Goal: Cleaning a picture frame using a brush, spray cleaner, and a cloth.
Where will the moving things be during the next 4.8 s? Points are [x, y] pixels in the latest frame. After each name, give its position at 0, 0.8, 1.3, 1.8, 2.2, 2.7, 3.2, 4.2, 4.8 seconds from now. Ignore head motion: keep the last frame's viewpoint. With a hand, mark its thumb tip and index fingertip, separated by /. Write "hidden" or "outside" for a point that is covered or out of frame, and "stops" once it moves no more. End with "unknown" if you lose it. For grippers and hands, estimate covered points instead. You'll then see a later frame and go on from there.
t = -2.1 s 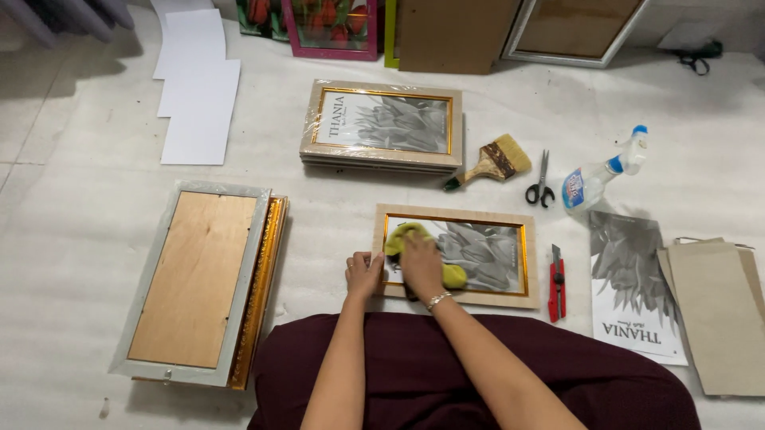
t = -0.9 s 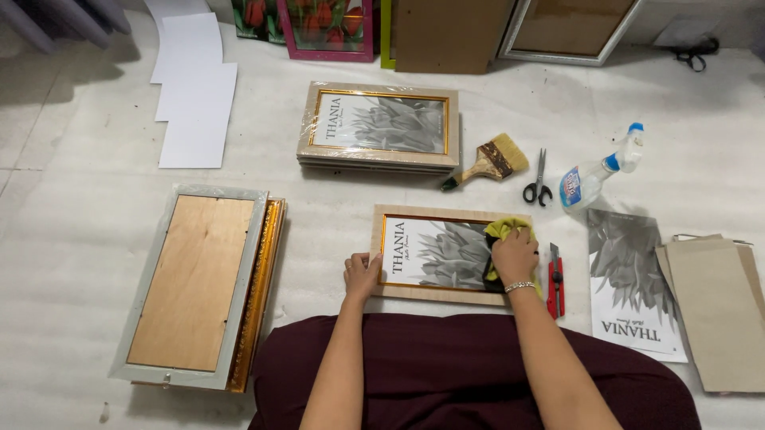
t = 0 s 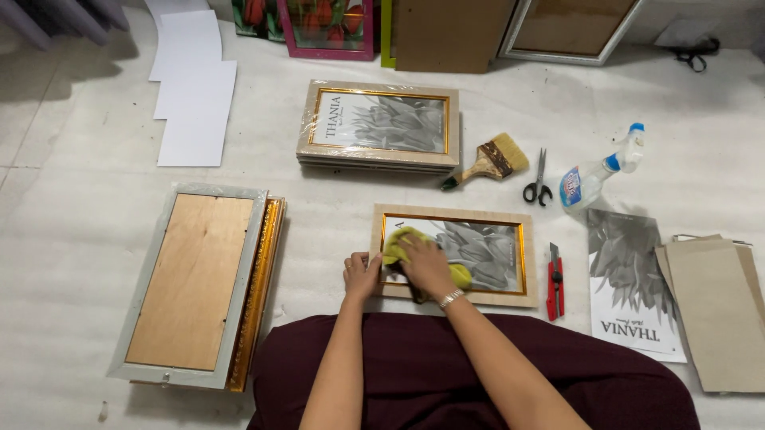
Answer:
yellow-green cleaning cloth: [421, 259] [441, 258] [446, 275] [490, 274] [410, 267] [504, 286] [474, 280] [536, 287] [414, 270]
right hand: [402, 262]/[400, 242] [417, 251]/[431, 237] [429, 268]/[426, 260] [469, 273]/[481, 261] [390, 277]/[386, 258] [485, 286]/[475, 273] [455, 285]/[447, 273] [517, 288]/[509, 279] [392, 279]/[385, 259]

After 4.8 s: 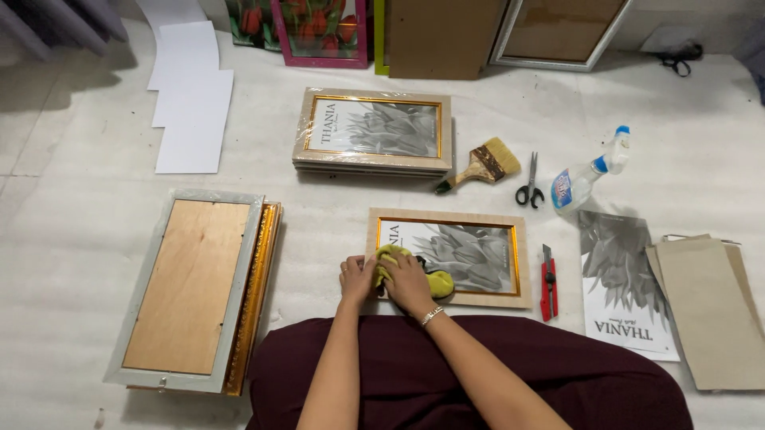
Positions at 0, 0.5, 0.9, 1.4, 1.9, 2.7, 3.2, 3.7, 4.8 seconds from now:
yellow-green cleaning cloth: [410, 271] [503, 264] [463, 262] [415, 259] [507, 253] [401, 240] [459, 248] [504, 252] [471, 271]
right hand: [388, 281]/[382, 261] [487, 260]/[495, 247] [447, 258]/[456, 240] [404, 258]/[402, 241] [494, 249]/[506, 235] [387, 242]/[384, 223] [446, 246]/[445, 227] [495, 250]/[507, 239] [457, 270]/[461, 251]

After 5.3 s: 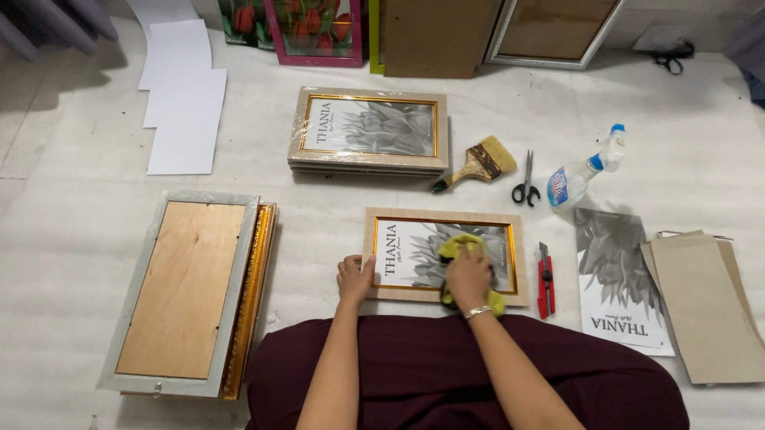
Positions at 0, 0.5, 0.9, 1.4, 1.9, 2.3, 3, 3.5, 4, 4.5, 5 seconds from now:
yellow-green cleaning cloth: [467, 268] [409, 272] [502, 284] [447, 281] [427, 278] [520, 288] [420, 275] [464, 265] [473, 260] [395, 249] [431, 243]
right hand: [454, 264]/[463, 247] [390, 280]/[385, 267] [488, 281]/[483, 268] [432, 284]/[426, 270] [412, 287]/[404, 281] [500, 286]/[494, 284] [404, 277]/[398, 264] [445, 261]/[447, 242] [458, 254]/[465, 237] [378, 249]/[379, 232] [416, 240]/[416, 225]

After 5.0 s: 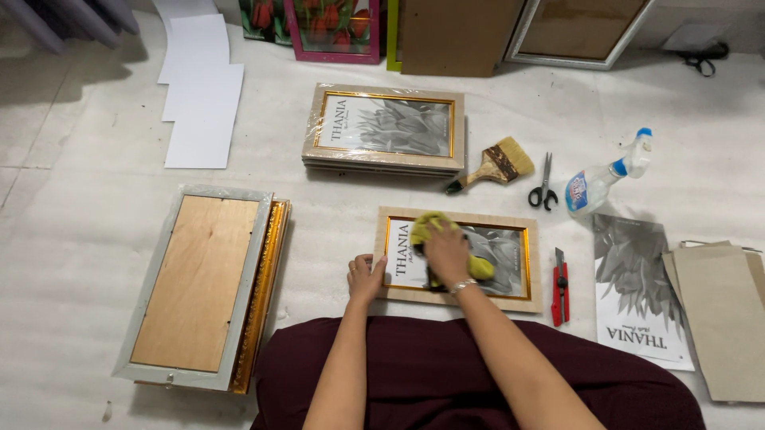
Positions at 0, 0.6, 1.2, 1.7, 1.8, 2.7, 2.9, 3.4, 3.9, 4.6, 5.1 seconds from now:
yellow-green cleaning cloth: [443, 245] [525, 265] [523, 262] [499, 283] [497, 286] [464, 278] [474, 249] [449, 275] [457, 236] [433, 277] [431, 247]
left hand: [386, 257]/[373, 259] [385, 260]/[371, 259] [378, 252]/[349, 242] stops
right hand: [429, 242]/[429, 226] [511, 258]/[519, 248] [512, 255]/[512, 242] [482, 283]/[478, 273] [478, 292]/[469, 281] [447, 282]/[438, 275] [459, 251]/[456, 242] [431, 280]/[429, 271] [438, 235]/[436, 221] [414, 286]/[405, 275] [412, 252]/[404, 240]

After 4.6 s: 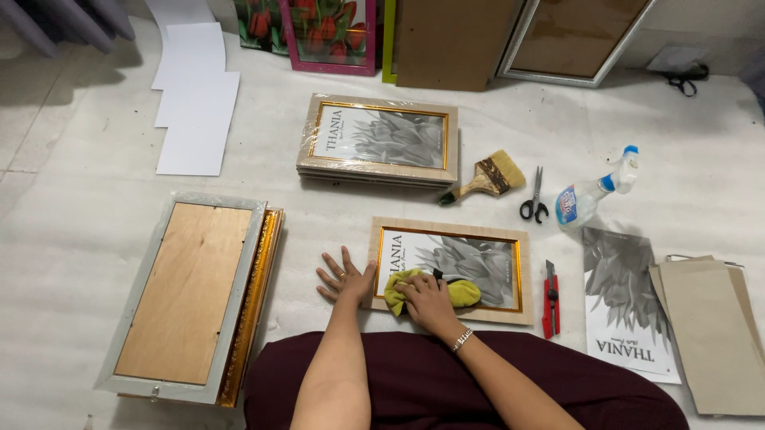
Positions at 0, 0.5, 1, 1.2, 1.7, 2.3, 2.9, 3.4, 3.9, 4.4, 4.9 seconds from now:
yellow-green cleaning cloth: [427, 291] [425, 261] [417, 272] [414, 291] [414, 246] [414, 293] [410, 245] [502, 270] [471, 269] [406, 256] [472, 284]
right hand: [408, 300]/[398, 289] [406, 266]/[398, 253] [397, 279]/[392, 267] [396, 302]/[387, 294] [397, 246]/[392, 234] [393, 303]/[387, 293] [392, 245]/[388, 233] [488, 258]/[490, 249] [455, 257]/[467, 246] [386, 260]/[392, 243] [451, 279]/[448, 268]

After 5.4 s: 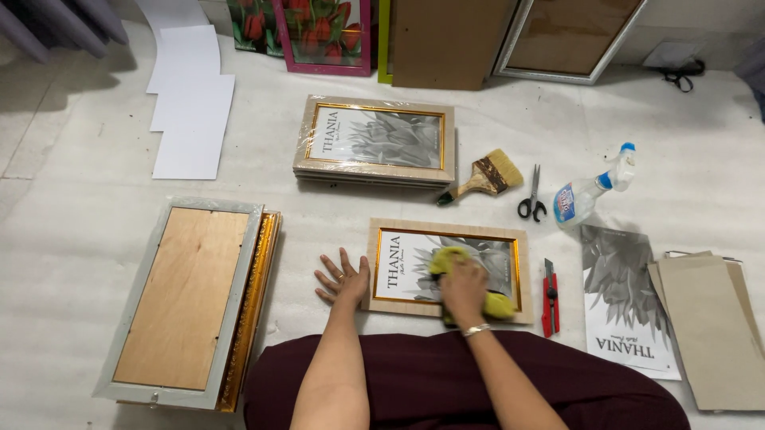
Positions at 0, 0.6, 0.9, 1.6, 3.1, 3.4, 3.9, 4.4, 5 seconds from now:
yellow-green cleaning cloth: [465, 282] [440, 289] [512, 299] [404, 284] [426, 285] [405, 289] [394, 271] [403, 294] [429, 270]
left hand: [364, 255]/[340, 251] [363, 257]/[340, 252] [364, 256]/[340, 252] [363, 257]/[339, 252] [448, 303]/[440, 274] [417, 281]/[417, 274] [405, 265]/[406, 248] [421, 300]/[427, 280] [447, 271]/[446, 254]
right hand: [447, 278]/[454, 261] [420, 292]/[411, 279] [494, 293]/[493, 279] [387, 299]/[377, 275] [504, 306]/[501, 289] [531, 294]/[536, 281] [527, 289]/[536, 273] stops

